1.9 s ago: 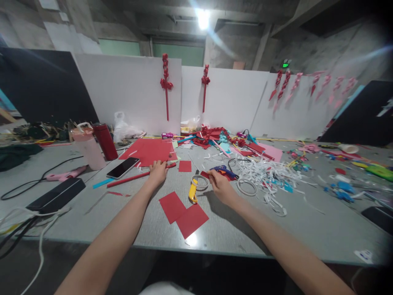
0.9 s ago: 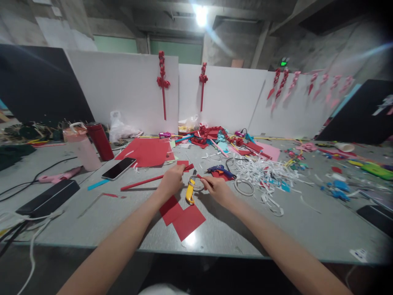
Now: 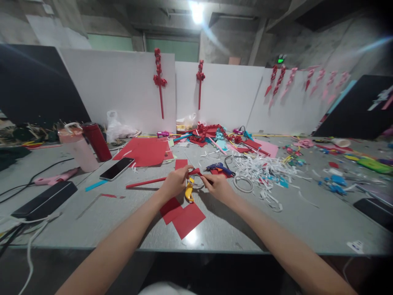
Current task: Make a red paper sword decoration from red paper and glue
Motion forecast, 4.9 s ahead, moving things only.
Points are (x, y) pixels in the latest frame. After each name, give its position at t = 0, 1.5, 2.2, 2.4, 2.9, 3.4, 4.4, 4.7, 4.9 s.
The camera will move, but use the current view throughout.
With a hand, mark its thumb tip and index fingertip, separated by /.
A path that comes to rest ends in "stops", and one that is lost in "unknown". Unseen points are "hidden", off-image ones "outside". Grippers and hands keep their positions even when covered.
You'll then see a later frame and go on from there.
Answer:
long red paper tube: (162, 179) (167, 176) (166, 175) (166, 175) (165, 175) (164, 173) (164, 173) (168, 173) (168, 173)
left hand: (184, 177)/(193, 169) (196, 177)/(198, 174) (196, 174)/(195, 177) (197, 175)/(193, 179) (196, 176)/(192, 179) (194, 173)/(190, 179) (193, 170)/(194, 174) (195, 175)/(199, 175) (195, 175)/(200, 175)
right hand: (202, 178)/(202, 186) (199, 178)/(198, 179) (194, 183)/(196, 186) (194, 183)/(194, 187) (196, 185)/(195, 182) (196, 188)/(193, 183) (199, 184)/(194, 180) (199, 182)/(196, 181) (199, 180)/(199, 180)

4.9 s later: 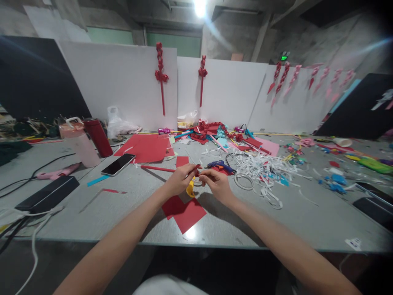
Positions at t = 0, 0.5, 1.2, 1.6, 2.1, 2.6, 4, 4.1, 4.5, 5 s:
long red paper tube: (170, 170) (168, 169) (172, 168) (164, 182) (167, 179) (164, 177) (173, 168) stops
small red paper strip: (196, 170) (193, 166) (196, 165) (203, 160) (203, 161) (195, 164) (198, 171) (198, 171) stops
left hand: (197, 171)/(202, 171) (194, 166)/(199, 166) (196, 173)/(199, 166) (199, 173)/(202, 166) (198, 173)/(203, 166) (195, 168)/(194, 169) (196, 170)/(200, 169) (196, 171)/(202, 167) (195, 172)/(201, 169) (195, 172)/(201, 171)
right hand: (201, 177)/(200, 177) (198, 179)/(196, 176) (204, 171)/(203, 171) (208, 171)/(209, 171) (206, 173)/(206, 173) (201, 179)/(200, 175) (202, 175)/(201, 178) (202, 174)/(201, 177) stops

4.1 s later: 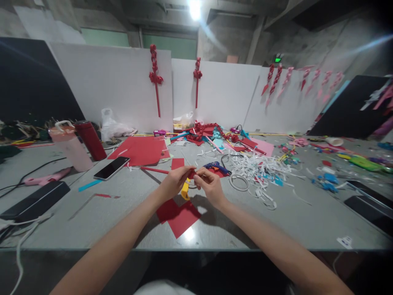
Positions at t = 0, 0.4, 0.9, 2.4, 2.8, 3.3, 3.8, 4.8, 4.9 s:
long red paper tube: (167, 172) (167, 172) (166, 172) (167, 170) (162, 172) (161, 172) (159, 172) (154, 171) (154, 171)
small red paper strip: (192, 174) (191, 174) (190, 176) (191, 172) (192, 169) (190, 167) (189, 167) (184, 161) (184, 162)
blue hot glue gun: (217, 167) (217, 167) (217, 167) (217, 167) (217, 167) (213, 167) (213, 163) (204, 160) (203, 161)
left hand: (190, 174)/(196, 170) (190, 174)/(195, 171) (190, 175)/(195, 174) (194, 176)/(194, 173) (193, 176)/(194, 173) (191, 175)/(193, 171) (191, 175)/(192, 172) (186, 167)/(187, 167) (186, 167)/(187, 167)
right hand: (195, 177)/(195, 180) (194, 176)/(194, 180) (193, 177)/(194, 181) (196, 172)/(195, 175) (205, 164)/(203, 167) (215, 169)/(221, 167) (216, 168)/(219, 167) (209, 167)/(210, 161) (209, 167)/(209, 162)

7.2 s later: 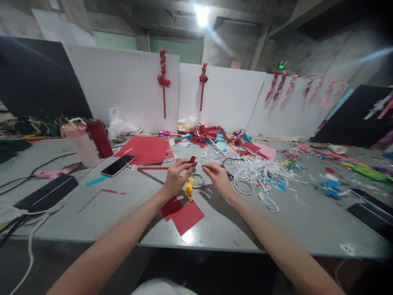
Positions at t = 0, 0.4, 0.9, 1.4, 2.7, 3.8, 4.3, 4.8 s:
long red paper tube: (166, 168) (170, 169) (173, 169) (173, 171) (174, 172) (174, 172) (176, 167) (177, 166)
small red paper strip: (193, 161) (196, 165) (198, 168) (199, 173) (198, 175) (200, 174) (200, 170) (199, 171)
left hand: (193, 168)/(195, 166) (197, 172)/(193, 165) (196, 169)/(198, 163) (196, 172)/(199, 169) (196, 174)/(200, 174) (196, 174)/(202, 170) (201, 171)/(199, 175) (199, 171)/(199, 173)
right hand: (207, 169)/(206, 167) (200, 174)/(199, 172) (200, 174)/(200, 173) (201, 176)/(202, 178) (201, 178)/(203, 180) (203, 173)/(203, 177) (203, 171)/(202, 174) (205, 169)/(203, 173)

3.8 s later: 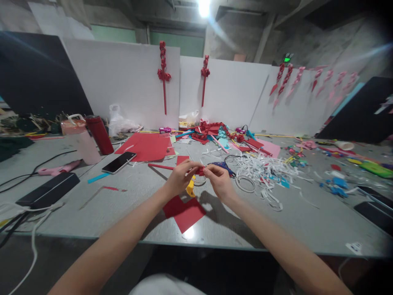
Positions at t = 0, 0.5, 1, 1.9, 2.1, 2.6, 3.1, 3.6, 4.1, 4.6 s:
left hand: (197, 171)/(203, 167) (202, 169)/(200, 172) (200, 168)/(200, 170) (199, 167)/(198, 169) (194, 163)/(194, 166) (191, 165)/(189, 174) (192, 160)/(193, 162) (193, 163)/(192, 172) (195, 174)/(201, 169) (191, 171)/(198, 169)
right hand: (204, 170)/(204, 174) (204, 168)/(203, 171) (207, 166)/(204, 170) (204, 167)/(202, 170) (205, 167)/(203, 169) (205, 167)/(203, 169) (205, 167)/(203, 169) (207, 166)/(204, 169) (210, 166)/(208, 170) (212, 167)/(210, 170)

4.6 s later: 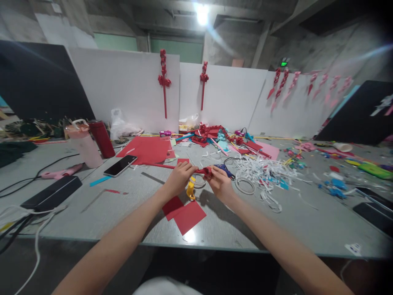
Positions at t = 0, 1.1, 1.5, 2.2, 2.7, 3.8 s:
long red paper tube: (178, 168) (182, 166) (183, 161) (189, 159) (171, 161) (170, 160)
small red paper strip: (208, 173) (206, 169) (204, 169) (201, 169) (181, 174) hidden
red paper square: (190, 217) (190, 217) (190, 217) (190, 217) (190, 217) (191, 183)
left hand: (191, 174)/(198, 171) (172, 169)/(175, 152) (176, 165)/(176, 161) (183, 167)/(182, 174) (172, 164)/(172, 164) (182, 160)/(185, 163)
right hand: (212, 170)/(210, 172) (209, 169)/(207, 171) (206, 172)/(205, 174) (203, 172)/(201, 173) (193, 189)/(192, 189) (196, 185)/(196, 177)

